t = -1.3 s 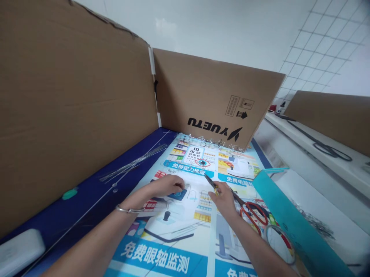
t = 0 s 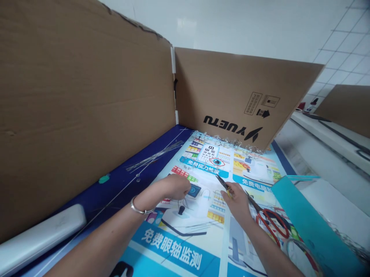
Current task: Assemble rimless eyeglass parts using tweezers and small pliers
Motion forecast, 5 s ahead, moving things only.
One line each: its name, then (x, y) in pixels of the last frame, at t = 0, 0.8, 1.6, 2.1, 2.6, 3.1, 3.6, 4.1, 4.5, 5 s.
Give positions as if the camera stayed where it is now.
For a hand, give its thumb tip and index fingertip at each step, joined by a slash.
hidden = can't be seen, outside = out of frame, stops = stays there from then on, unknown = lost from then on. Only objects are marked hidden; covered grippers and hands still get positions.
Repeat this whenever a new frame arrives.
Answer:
small yellow-handled pliers: (225, 185) (220, 192) (223, 190) (219, 192) stops
thin silver wire piece: (191, 187) (203, 183) (210, 185) (207, 187) stops
left hand: (181, 194)/(182, 197) (198, 184)/(200, 185) (210, 179)/(209, 180) (209, 180)/(206, 182) (207, 178)/(204, 181) (206, 179)/(205, 181) (206, 178)/(205, 181) (207, 180)/(205, 181) (208, 183)/(207, 184) (207, 177)/(207, 181)
right hand: (224, 191)/(225, 183) (224, 195)/(221, 187) (232, 193)/(223, 185) (228, 195)/(220, 187) (228, 195)/(220, 188) (227, 196)/(220, 189) (224, 197)/(219, 189) (220, 200)/(218, 193) (219, 201)/(218, 200) (220, 198)/(218, 193)

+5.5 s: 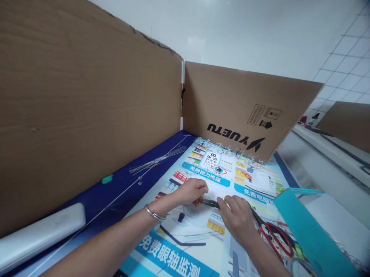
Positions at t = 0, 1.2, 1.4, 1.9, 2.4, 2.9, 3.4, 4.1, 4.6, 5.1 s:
small yellow-handled pliers: (216, 205) (213, 206) (213, 207) (214, 207) (214, 207) (215, 210) (215, 211) (224, 200) (230, 195) (229, 197)
thin silver wire piece: (204, 199) (206, 200) (206, 200) (207, 199) (206, 198) (206, 198) (207, 199) (203, 183) (209, 187) (199, 183)
left hand: (208, 190)/(208, 195) (210, 193)/(208, 200) (210, 193)/(207, 200) (210, 192)/(208, 198) (209, 189)/(208, 195) (210, 191)/(207, 198) (211, 192)/(208, 200) (203, 180)/(202, 185) (208, 185)/(208, 189) (197, 181)/(198, 183)
right hand: (223, 207)/(219, 199) (223, 210)/(216, 202) (223, 209)/(216, 202) (222, 209)/(217, 202) (216, 212)/(215, 205) (214, 214)/(217, 220) (213, 217)/(217, 225) (222, 204)/(222, 198) (231, 199)/(231, 192) (229, 201)/(229, 194)

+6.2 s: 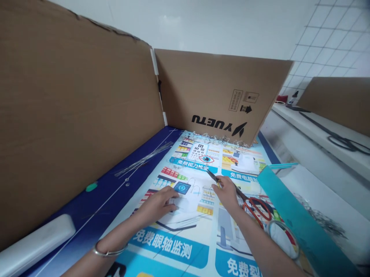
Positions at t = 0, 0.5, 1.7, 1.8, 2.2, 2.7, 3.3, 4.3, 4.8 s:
small yellow-handled pliers: (217, 180) (213, 180) (201, 193) (201, 193) (201, 195) (196, 211) (210, 214) (210, 173) (210, 175)
thin silver wire piece: hidden hidden (175, 192) (176, 191) (175, 190) (175, 196) (175, 205) (194, 164) (196, 168)
left hand: (177, 205)/(179, 198) (176, 204)/(179, 197) (169, 200)/(171, 201) (170, 200)/(171, 201) (169, 196)/(172, 194) unknown
right hand: (216, 185)/(216, 178) (210, 185)/(212, 178) (205, 196)/(200, 189) (205, 196)/(200, 189) (206, 196)/(199, 191) (201, 208)/(197, 206) (216, 212)/(211, 210) (212, 177)/(212, 172) (212, 178)/(211, 172)

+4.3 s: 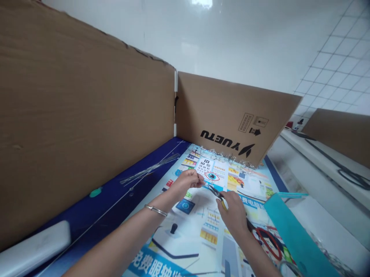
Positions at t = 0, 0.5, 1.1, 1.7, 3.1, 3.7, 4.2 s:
small yellow-handled pliers: (219, 195) (218, 197) (217, 196) (217, 199) (214, 202) stops
thin silver wire piece: (205, 184) (206, 188) (207, 190) (207, 193) (205, 197) (204, 195) (205, 193)
left hand: (200, 181)/(198, 181) (205, 181)/(203, 182) (207, 181)/(206, 183) (208, 187)/(208, 188) (206, 192)/(207, 194) (207, 188)/(207, 191) (207, 186)/(206, 188)
right hand: (221, 200)/(221, 194) (220, 201)/(219, 194) (221, 201)/(220, 193) (223, 203)/(219, 195) (223, 205)/(216, 198) (221, 205)/(216, 198) (215, 207)/(214, 200)

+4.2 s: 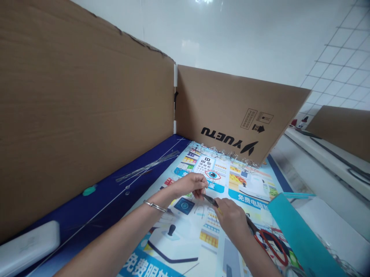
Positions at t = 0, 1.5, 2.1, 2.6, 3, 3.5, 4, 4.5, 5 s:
small yellow-handled pliers: (214, 202) (218, 199) (220, 200) (218, 200) (219, 199) (222, 196) (222, 197) (222, 199) (215, 203)
left hand: (208, 185)/(207, 188) (208, 185)/(209, 186) (210, 187)/(212, 186) (211, 189)/(213, 187) (212, 191)/(215, 190) (213, 192)/(215, 191) (212, 190)/(212, 194) stops
right hand: (216, 207)/(216, 200) (219, 204)/(220, 196) (223, 203)/(222, 195) (223, 204)/(220, 196) (225, 203)/(221, 195) (229, 201)/(225, 193) (227, 201)/(224, 194) (228, 203)/(223, 195) (222, 206)/(216, 198)

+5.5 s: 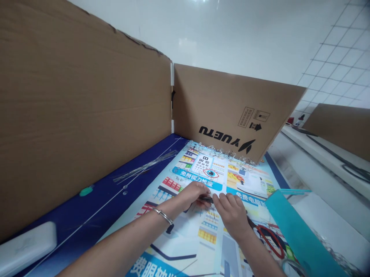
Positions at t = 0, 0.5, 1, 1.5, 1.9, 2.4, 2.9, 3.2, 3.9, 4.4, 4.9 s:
small yellow-handled pliers: (212, 200) (212, 200) (212, 201) (213, 200) (213, 200) (212, 202) (213, 204) (213, 204) (220, 197) stops
thin silver wire piece: (206, 195) (206, 195) (206, 196) (207, 194) (206, 192) (206, 193) (207, 194) (207, 195) (208, 188) (211, 191) (207, 187)
left hand: (211, 191)/(211, 193) (210, 190)/(211, 192) (210, 189)/(211, 192) (211, 185)/(211, 188) (210, 183)/(212, 185) (210, 185)/(213, 188) (211, 189)/(213, 192) (211, 189)/(212, 192) (209, 185)/(209, 188) (210, 192)/(212, 196) (204, 183)/(205, 186)
right hand: (220, 203)/(214, 196) (220, 204)/(214, 197) (220, 204)/(214, 196) (220, 203)/(215, 196) (218, 204)/(216, 197) (215, 206)/(215, 202) (213, 207)/(216, 206) (213, 208)/(216, 206) (220, 200)/(220, 196) stops

